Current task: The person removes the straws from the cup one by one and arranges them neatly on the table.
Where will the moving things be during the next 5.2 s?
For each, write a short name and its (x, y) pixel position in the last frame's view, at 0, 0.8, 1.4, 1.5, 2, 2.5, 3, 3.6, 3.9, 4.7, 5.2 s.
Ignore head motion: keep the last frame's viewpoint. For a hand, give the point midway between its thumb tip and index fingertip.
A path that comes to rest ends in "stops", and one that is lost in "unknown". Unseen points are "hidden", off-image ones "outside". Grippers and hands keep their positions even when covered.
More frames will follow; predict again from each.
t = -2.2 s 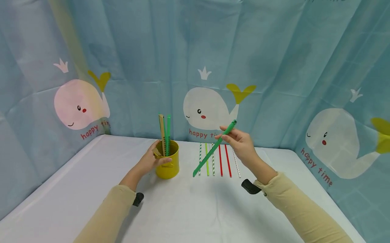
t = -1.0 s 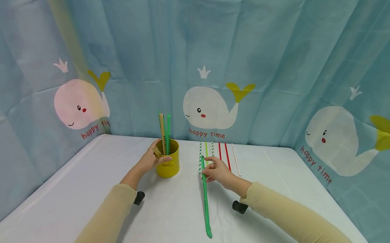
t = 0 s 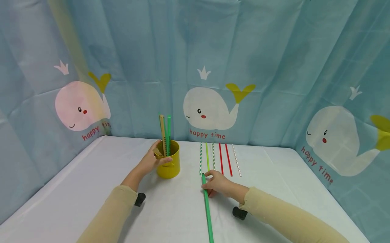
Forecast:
tan wrapped straw: (159, 154) (159, 154) (159, 154) (159, 154) (159, 154) (159, 153) (171, 147) (194, 138) (211, 145) (214, 195) (213, 206)
right hand: (198, 183) (194, 196) (188, 180) (184, 173) (161, 151) (152, 151) (166, 147) (195, 132) (213, 127) (208, 169) (206, 184)

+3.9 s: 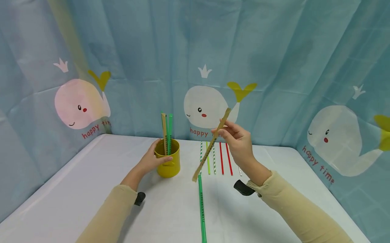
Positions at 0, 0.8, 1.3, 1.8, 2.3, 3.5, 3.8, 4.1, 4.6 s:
tan wrapped straw: (211, 144) (214, 195) (214, 205) (213, 211) (213, 211) (211, 209) stops
right hand: (213, 126) (209, 169) (206, 183) (205, 194) (204, 196) (198, 177) (194, 190) (195, 195) (190, 170)

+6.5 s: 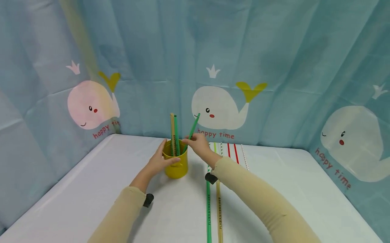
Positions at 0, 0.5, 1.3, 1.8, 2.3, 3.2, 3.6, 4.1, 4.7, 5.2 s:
green wrapped straw: (191, 134) (202, 129) (231, 141) (235, 154) (239, 164) (232, 203) (232, 211) (231, 214) (228, 213) (229, 211)
right hand: (179, 140) (190, 131) (223, 137) (230, 148) (232, 153) (224, 185) (221, 195) (221, 198) (220, 194) (208, 167)

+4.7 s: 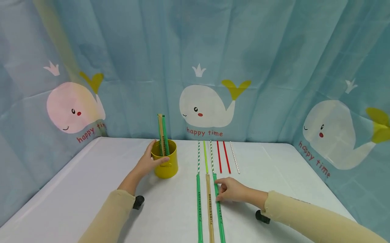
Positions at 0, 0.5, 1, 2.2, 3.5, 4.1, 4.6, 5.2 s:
green wrapped straw: (165, 136) (165, 136) (165, 136) (170, 134) (185, 132) (195, 127) (201, 125) (214, 132)
right hand: (211, 191) (197, 165) (178, 144) (162, 141) (179, 132) (190, 126) (199, 122) (211, 130)

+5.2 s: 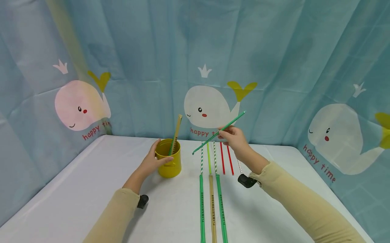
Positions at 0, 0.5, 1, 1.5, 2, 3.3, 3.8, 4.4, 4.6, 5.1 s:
green wrapped straw: (219, 133) (224, 141) (228, 147) (231, 149) (232, 157) (235, 188) (234, 208) (234, 210) stops
right hand: (215, 131) (219, 139) (222, 143) (223, 145) (226, 152) (227, 179) (224, 200) (225, 195) (226, 195) (223, 196)

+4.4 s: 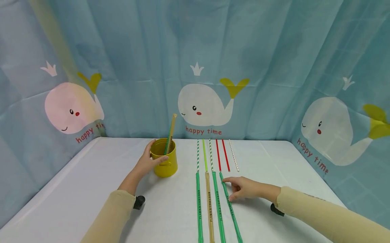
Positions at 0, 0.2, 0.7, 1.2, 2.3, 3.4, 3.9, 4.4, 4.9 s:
tan wrapped straw: (171, 134) (171, 134) (171, 134) (171, 134) (171, 134) (171, 134) (171, 135) (174, 133) (181, 132)
right hand: (221, 192) (223, 192) (219, 193) (219, 194) (217, 184) (172, 136) (166, 134) (168, 134) (175, 131)

